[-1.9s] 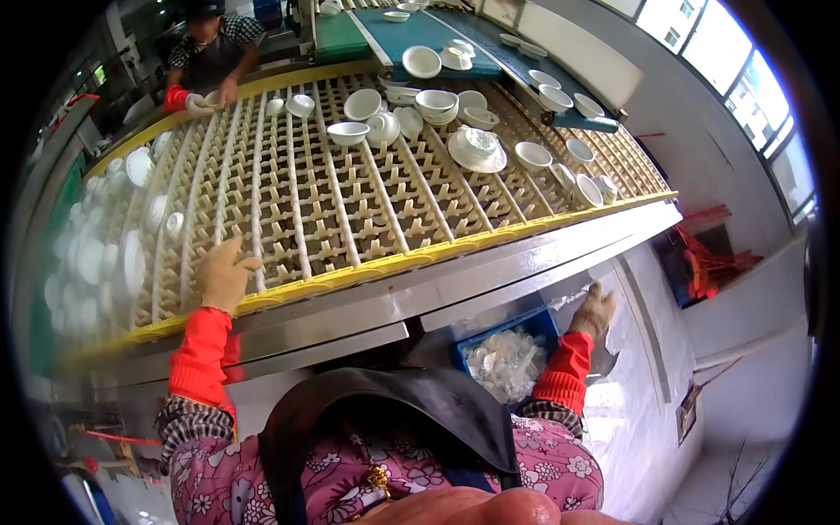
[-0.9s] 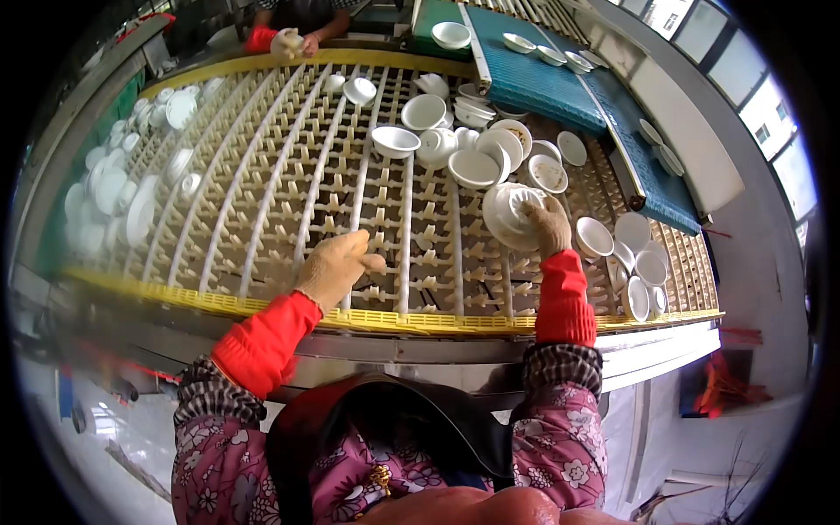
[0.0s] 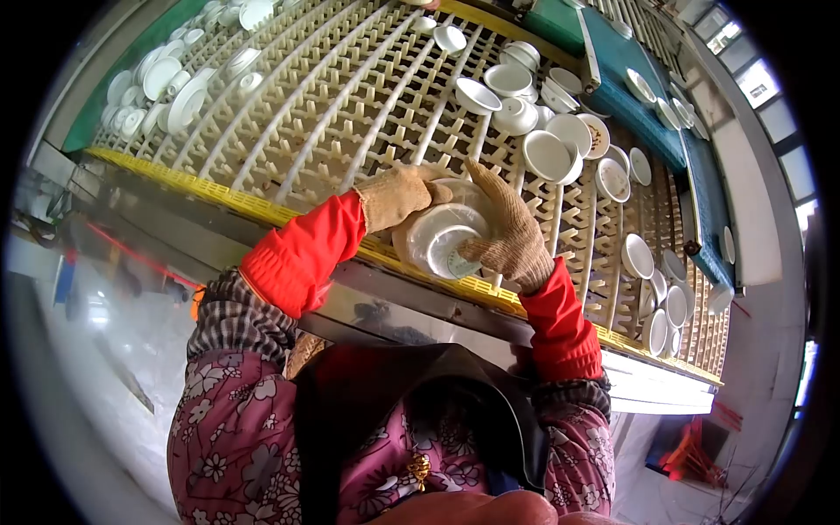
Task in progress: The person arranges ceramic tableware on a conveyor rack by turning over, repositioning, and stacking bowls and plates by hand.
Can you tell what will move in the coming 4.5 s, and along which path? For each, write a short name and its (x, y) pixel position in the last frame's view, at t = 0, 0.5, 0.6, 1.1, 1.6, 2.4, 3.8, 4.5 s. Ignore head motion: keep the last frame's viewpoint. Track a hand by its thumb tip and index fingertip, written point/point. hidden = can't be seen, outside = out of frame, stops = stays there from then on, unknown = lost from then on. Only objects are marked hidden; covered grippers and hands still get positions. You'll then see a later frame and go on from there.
large white plate: (444, 234) (459, 216) (458, 217) (418, 194) (432, 194) (427, 190) (469, 225) (464, 177)
clear plastic tableware wrapper: (449, 244) (455, 222) (454, 223) (418, 216) (428, 222) (417, 205) (631, 410) hidden
small white bowl: hidden hidden hidden hidden hidden hidden (470, 216) (497, 234)
left hand: (451, 192)/(456, 187) (458, 204)/(468, 173) (450, 198)/(462, 170) (406, 181)/(401, 165) (423, 192)/(425, 171) (404, 172)/(409, 157) (446, 213)/(450, 172) (470, 142)/(454, 132)
right hand: (458, 248)/(476, 167) (455, 247)/(481, 167) (460, 229)/(477, 168) (423, 176)/(426, 155) (419, 192)/(442, 144) (442, 186)/(438, 174) (629, 405)/(639, 404) (540, 287)/(569, 242)

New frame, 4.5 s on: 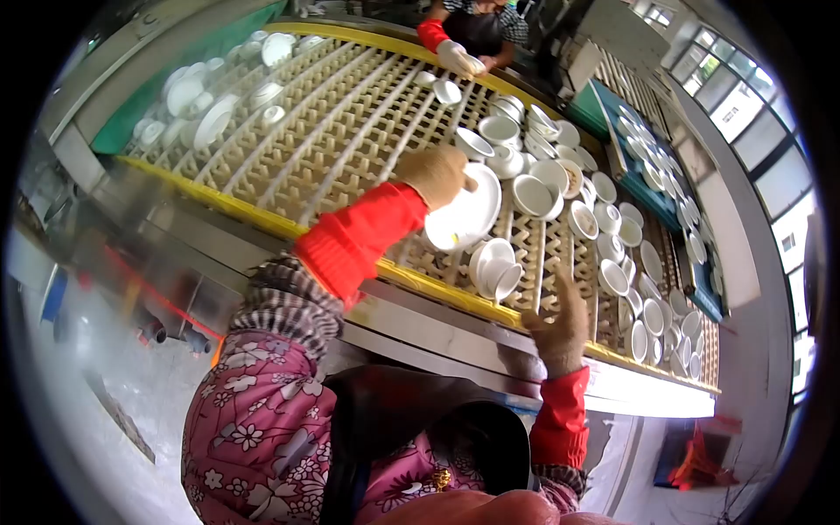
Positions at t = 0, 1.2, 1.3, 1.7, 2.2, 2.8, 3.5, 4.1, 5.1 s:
large white plate: (463, 209) (256, 151) stops
small white bowl: (492, 266) (457, 270) (459, 270) (462, 275) (479, 278) (483, 275) (323, 207) hidden hidden
shallow white bowl: (472, 143) (472, 143) (472, 143) (467, 150) (309, 158) (300, 164) stops
white ceramic bowl: (533, 196) (533, 196) (533, 196) (533, 196) (533, 196) (525, 202) (468, 209) (394, 165) (394, 165)
white ceramic bowl: (550, 177) (550, 177) (550, 177) (550, 177) (550, 177) (550, 177) (550, 177) (532, 190) (441, 184)
left hand: (466, 181)/(451, 172) (437, 235)/(444, 207) (447, 224)/(451, 213) (464, 170)/(455, 152) (317, 145)/(321, 125) (460, 288)/(472, 272) (336, 195)/(315, 182) (360, 218)/(348, 184) (359, 209)/(350, 168)
right hand: (534, 316)/(560, 270) (446, 310)/(451, 246) (445, 311)/(446, 250) (461, 287)/(460, 256) (488, 224)/(485, 194) (499, 216)/(512, 217) (477, 197)/(478, 179) (521, 207)/(523, 192) (510, 188)/(519, 176)

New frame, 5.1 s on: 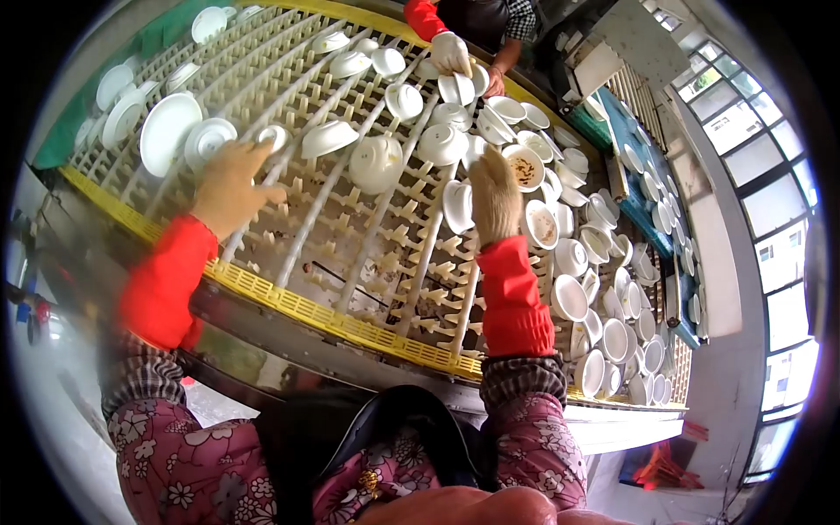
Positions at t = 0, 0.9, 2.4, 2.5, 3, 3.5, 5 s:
white ceramic bowl: (480, 155) (414, 212) stops
white bowl with food scraps: (522, 168) (524, 165) (351, 219) (337, 217) (339, 224) (272, 194) (258, 202)
sauce-stained white bowl: (541, 224) (541, 224) (541, 224) (541, 224) (541, 224) (541, 224) (451, 284)
white ceramic bowl: hidden hidden hidden hidden (560, 283) (514, 277) (316, 243)
left hand: (280, 193)/(273, 144) (334, 191)/(323, 130) (310, 206)/(300, 186) (307, 199)/(303, 172) (333, 250)/(337, 242) (307, 196)/(300, 159) (421, 288)/(419, 282)
right hand: (470, 170)/(483, 156) (498, 177)/(509, 169) (496, 257)/(508, 235) (526, 272)/(547, 255) (537, 275)/(543, 281) (522, 265)/(524, 244) (603, 294)/(616, 280)

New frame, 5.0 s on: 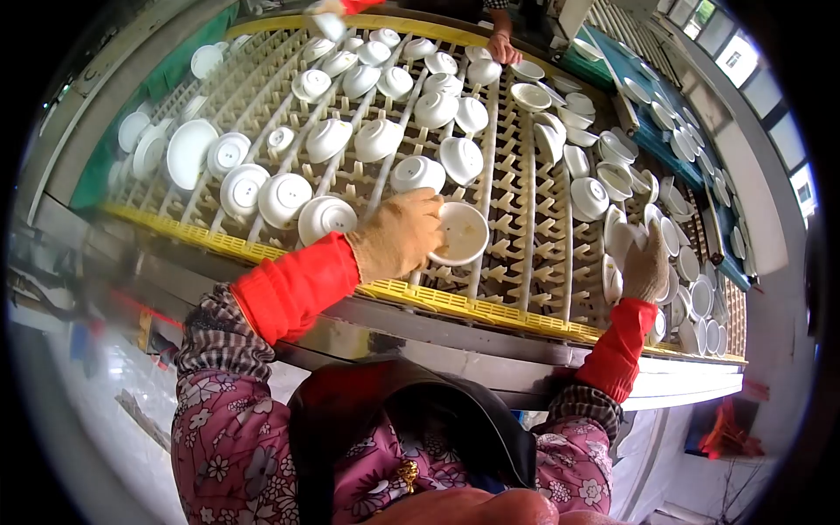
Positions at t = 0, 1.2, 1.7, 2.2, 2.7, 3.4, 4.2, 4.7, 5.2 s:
sauce-stained white bowl: (455, 234) (395, 228) (391, 230) (327, 237) stops
white ceramic bowl: (627, 244) (457, 262) stops
white ceramic bowl: hidden (577, 258) (455, 218) (475, 214) (388, 233) stops
shallow white dish: hidden hidden hidden hidden hidden (545, 130) (551, 140) (449, 211) (308, 81)
left hand: (433, 245)/(431, 240) (418, 240)/(419, 197) (413, 237)/(413, 180) (475, 194)/(489, 190) (365, 197)/(369, 161) (361, 201)/(366, 166) (404, 198)/(402, 161) (446, 191)/(451, 174) (315, 83)/(307, 59)
right hand: (626, 231)/(638, 215) (582, 242)/(585, 225) (595, 217)/(618, 199) (628, 263)/(632, 269) (617, 226)/(613, 214) (521, 145)/(528, 139) (546, 137)/(557, 126) (487, 174)/(478, 145) (603, 181)/(608, 179)

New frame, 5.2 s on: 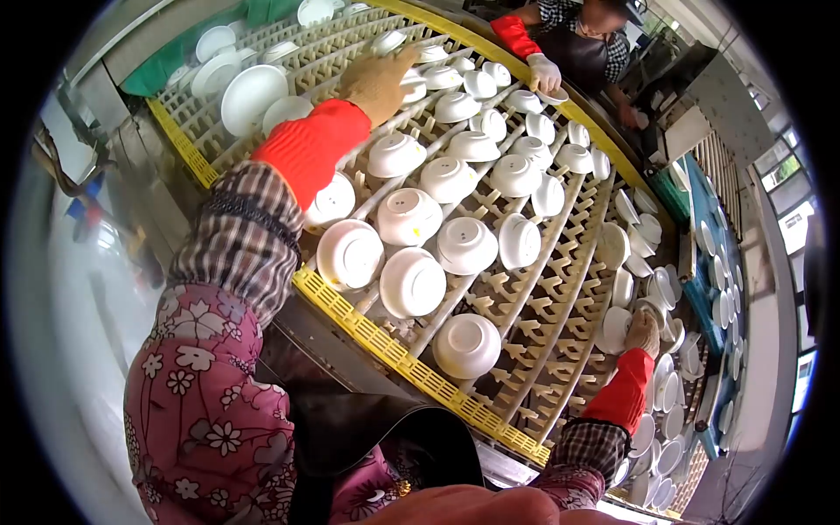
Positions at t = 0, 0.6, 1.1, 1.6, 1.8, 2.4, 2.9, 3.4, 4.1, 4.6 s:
white ceramic bowl: hidden hidden (645, 385) (562, 278) (556, 286) (556, 286) (515, 247) (547, 281) stops
white ceramic bowl: hidden hidden hidden hidden hidden hidden hidden (642, 431) (522, 302) (498, 293)
left hand: (412, 92)/(416, 63) (363, 205)/(374, 170) (410, 278)/(425, 227) (417, 310)/(446, 260) (414, 314)/(446, 257) (414, 320)/(444, 256) (402, 301)/(442, 257) (431, 318)/(453, 260) (423, 307)/(447, 261) (417, 315)/(448, 261)
right hand: (635, 312)/(639, 311) (624, 345)/(633, 342) (628, 369)/(632, 381) (611, 304)/(615, 296) (614, 326)/(644, 315) (635, 312)/(652, 294) (527, 225)/(518, 202) (627, 419)/(636, 426) (532, 325)/(550, 309) (637, 413)/(649, 417)

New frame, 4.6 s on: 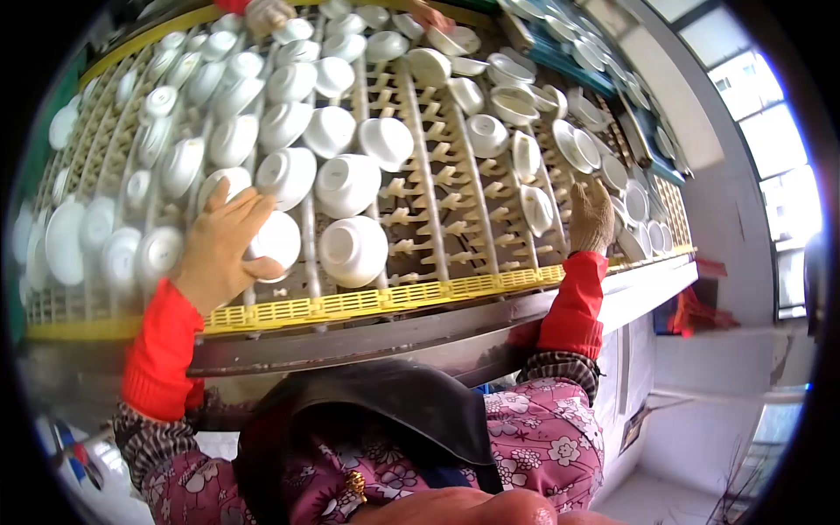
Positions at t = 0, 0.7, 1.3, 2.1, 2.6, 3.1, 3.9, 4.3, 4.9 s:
white bowl with residue: hidden hidden (507, 105) (311, 209) (315, 211) (298, 198) (296, 190) (296, 196) (285, 188)
left hand: (283, 268)/(269, 203) (284, 274)/(268, 198) (291, 256)/(270, 191) (309, 206)/(295, 185) (308, 192)/(302, 167) (286, 186)/(287, 163) (290, 178)/(291, 157) (282, 183)/(288, 162) (269, 172)/(273, 157)
right hand: (570, 186)/(586, 182) (532, 141)/(548, 128) (496, 119)/(503, 119) (339, 220)/(345, 177) (317, 191)/(318, 173) (301, 192)/(304, 175) (298, 195)/(294, 168) (289, 198)/(294, 189) (309, 188)/(297, 174)

